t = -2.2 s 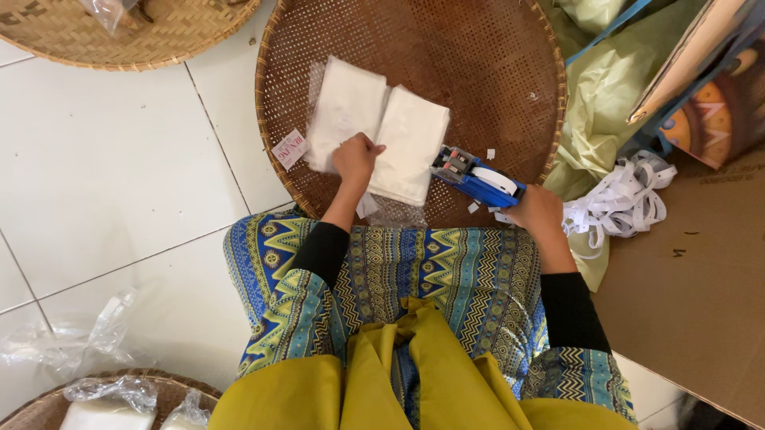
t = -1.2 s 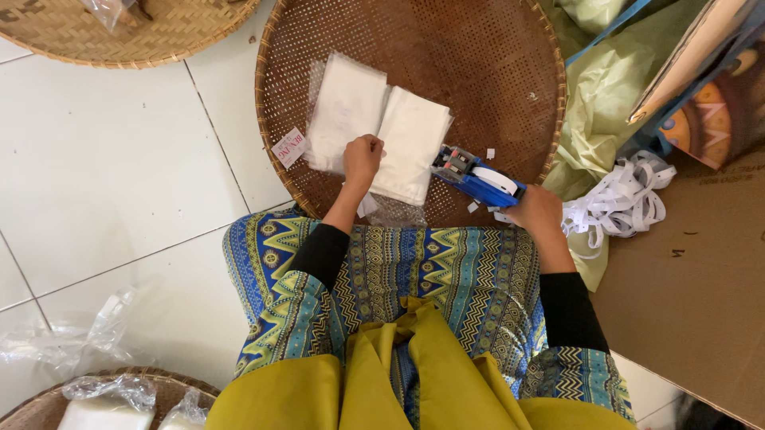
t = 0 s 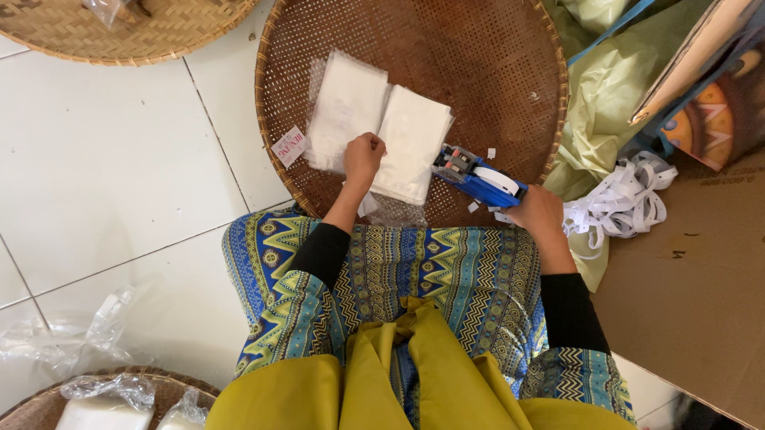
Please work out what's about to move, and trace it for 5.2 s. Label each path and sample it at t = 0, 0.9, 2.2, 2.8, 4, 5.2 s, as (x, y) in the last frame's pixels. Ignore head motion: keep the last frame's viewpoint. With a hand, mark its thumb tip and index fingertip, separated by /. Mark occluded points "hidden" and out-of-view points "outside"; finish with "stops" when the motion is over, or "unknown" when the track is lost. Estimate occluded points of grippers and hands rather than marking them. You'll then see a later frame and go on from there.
blue price label gun: (479, 177) (479, 175) (478, 173) (476, 175) (469, 158) (472, 177)
clear plastic bag: (411, 142) (410, 141) (406, 137) (345, 112) (346, 114) hidden
clear plastic bag: hidden hidden hidden (405, 143) (410, 143) (356, 117)
left hand: (381, 142)/(381, 146) (381, 141)/(380, 144) (379, 132)/(378, 134) (329, 111)/(306, 102) (384, 138)/(385, 138) (335, 116)/(335, 119)
right hand: (501, 212)/(521, 200) (502, 210)/(519, 197) (505, 203)/(519, 190) (501, 207)/(518, 193) (486, 191)/(494, 173) (497, 207)/(513, 198)

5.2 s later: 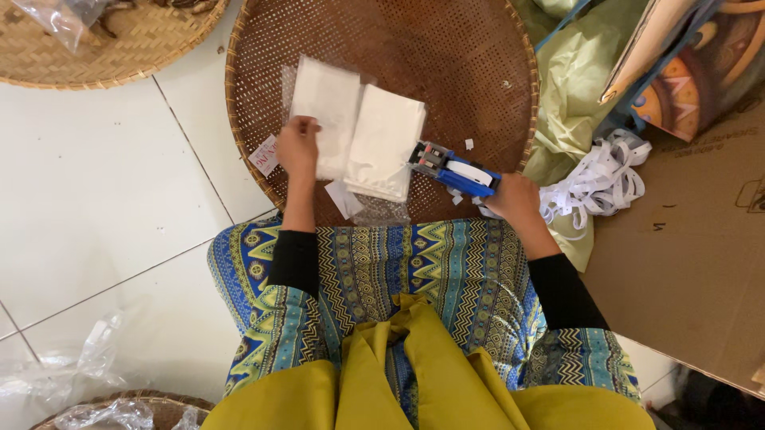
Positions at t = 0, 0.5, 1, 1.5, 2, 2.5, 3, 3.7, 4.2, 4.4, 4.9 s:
blue price label gun: (455, 171) (455, 170) (455, 172) (463, 170) (469, 160) (427, 147) (466, 167) (460, 171) stops
clear plastic bag: (385, 142) (385, 142) (385, 142) (389, 146) (388, 134) (388, 143) (391, 139) (324, 120) stops
left hand: (313, 121)/(313, 124) (300, 117)/(279, 111) (363, 152)/(345, 142) (368, 157)/(352, 157) (364, 146)/(357, 149) (365, 154)/(358, 152) (364, 147)/(361, 148) (322, 128)/(298, 120) (358, 148)/(348, 155) (360, 145)/(346, 146) (349, 140)/(346, 141)
right hand: (482, 198)/(497, 188) (481, 200)/(491, 186) (481, 202)/(490, 186) (487, 201)/(507, 192) (488, 192)/(501, 176) (458, 172)/(465, 159) (497, 192)/(512, 180) (488, 195)/(499, 183) (486, 197)/(496, 184) stops

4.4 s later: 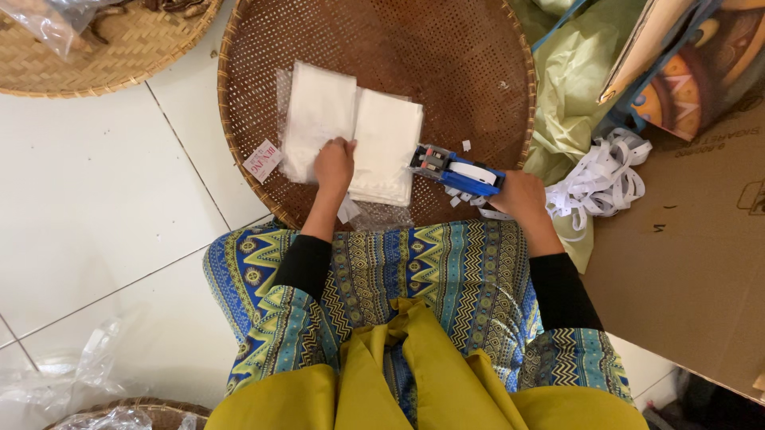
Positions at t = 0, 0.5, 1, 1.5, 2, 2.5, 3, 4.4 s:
blue price label gun: (458, 172) (455, 172) (443, 160) (430, 158) (437, 162) (426, 155) (418, 154) (432, 172)
clear plastic bag: (385, 146) (381, 141) (382, 149) (380, 146) (314, 120) stops
left hand: (359, 144)/(345, 146) (347, 140)/(344, 141) (351, 146)/(346, 147) (354, 146)/(349, 148) (288, 126)/(287, 129) (345, 144)/(330, 132) (340, 134)/(312, 108) (331, 135)/(329, 134)
right hand: (486, 196)/(494, 183) (486, 197)/(492, 183) (466, 190)/(475, 172) (459, 186)/(472, 174) (461, 191)/(481, 185) (451, 179)/(458, 167) (447, 179)/(453, 166) (457, 198)/(463, 179)

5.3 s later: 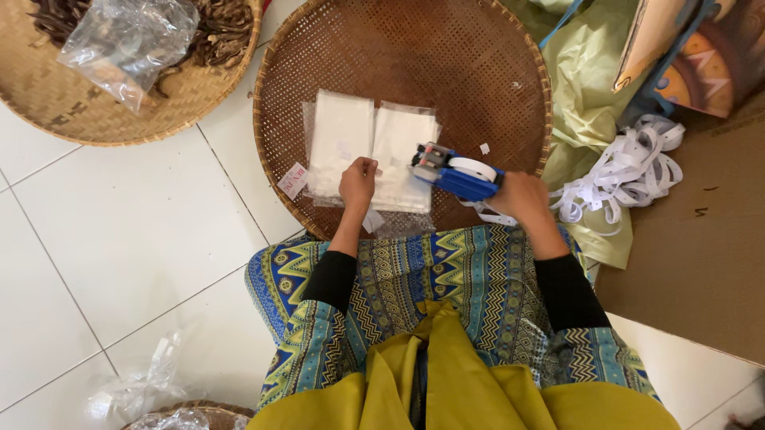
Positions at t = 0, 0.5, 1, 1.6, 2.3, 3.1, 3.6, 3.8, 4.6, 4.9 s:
blue price label gun: (458, 172) (469, 181) (471, 181) (473, 181) (475, 175) (444, 171) (477, 181) (471, 182) stops
clear plastic bag: (403, 155) (339, 149) (342, 145) (342, 145) (342, 145) (342, 145) hidden hidden hidden hidden
clear plastic bag: hidden (402, 159) (402, 159) (396, 146) (399, 148) (408, 156) (338, 151) stops
left hand: (375, 160)/(372, 164) (313, 152)/(310, 156) (358, 151)/(332, 148) (370, 157)/(365, 163) (361, 158)/(366, 158) (377, 167)/(381, 169) (305, 154)/(298, 153) (356, 153)/(340, 152) (372, 166)/(363, 173) (365, 156)/(364, 152)
right hand: (486, 200)/(504, 190) (502, 208)/(517, 200) (501, 208)/(516, 199) (503, 209)/(518, 201) (501, 208)/(517, 196) (472, 198)/(488, 187) (506, 208)/(524, 201) (502, 211)/(520, 205) stops

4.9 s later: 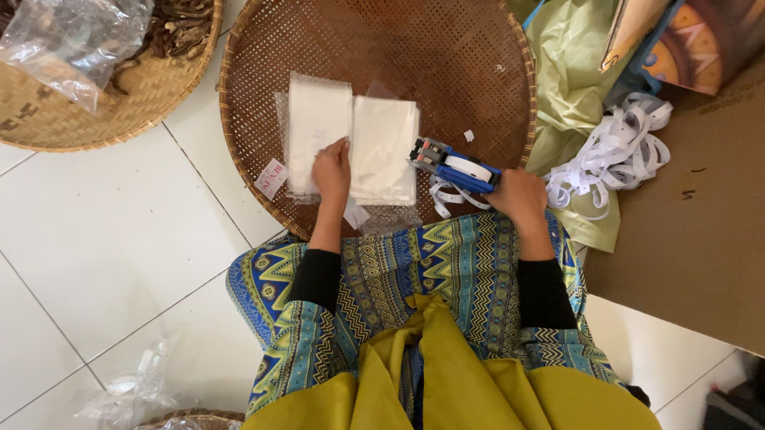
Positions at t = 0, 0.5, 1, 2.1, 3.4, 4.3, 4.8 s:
blue price label gun: (455, 166) (470, 161) (421, 158) (453, 172) (429, 161) (456, 176) (456, 176)
clear plastic bag: (382, 142) (386, 151) (387, 155) (319, 141) (319, 141) hidden hidden
clear plastic bag: hidden hidden hidden (383, 153) (388, 155) (318, 143) (322, 141)
left hand: (346, 143)/(345, 139) (365, 153)/(368, 153) (365, 157)/(367, 157) (359, 158)/(347, 167) (365, 159)/(360, 161) (287, 145)/(273, 142) (356, 159)/(348, 169)
right hand: (487, 195)/(504, 188) (487, 195)/(500, 177) (447, 185)/(461, 174) (482, 200)/(501, 192) (463, 187)/(475, 177) (487, 200)/(503, 192) (489, 201)/(504, 193)

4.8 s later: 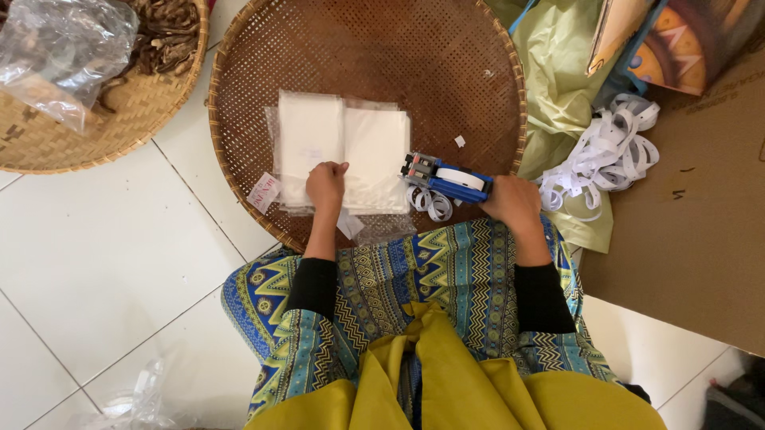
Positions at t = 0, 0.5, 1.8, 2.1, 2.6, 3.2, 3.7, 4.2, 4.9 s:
blue price label gun: (447, 179) (449, 181) (453, 175) (450, 177) (451, 176) (422, 159) (454, 172) (448, 178) (450, 179)
clear plastic bag: (374, 155) (375, 155) (378, 153) (312, 148) (314, 147) (314, 147) (314, 147) hidden hidden
clear plastic bag: hidden hidden hidden (378, 158) (377, 154) (382, 152) (383, 153) (312, 150) (311, 148)
left hand: (347, 165)/(339, 176) (349, 161)/(344, 163) (351, 158)/(349, 159) (295, 156)/(269, 150) (350, 163)/(340, 168) (359, 167)/(350, 170) (361, 167)/(351, 171) (284, 168)/(279, 172) (353, 170)/(341, 173)
right hand: (481, 203)/(495, 195) (477, 200)/(490, 190) (487, 200)/(495, 184) (481, 198)/(488, 185) (480, 197)/(489, 183) (453, 184)/(455, 164) (488, 196)/(505, 186) (484, 202)/(493, 187) (481, 201)/(494, 188)

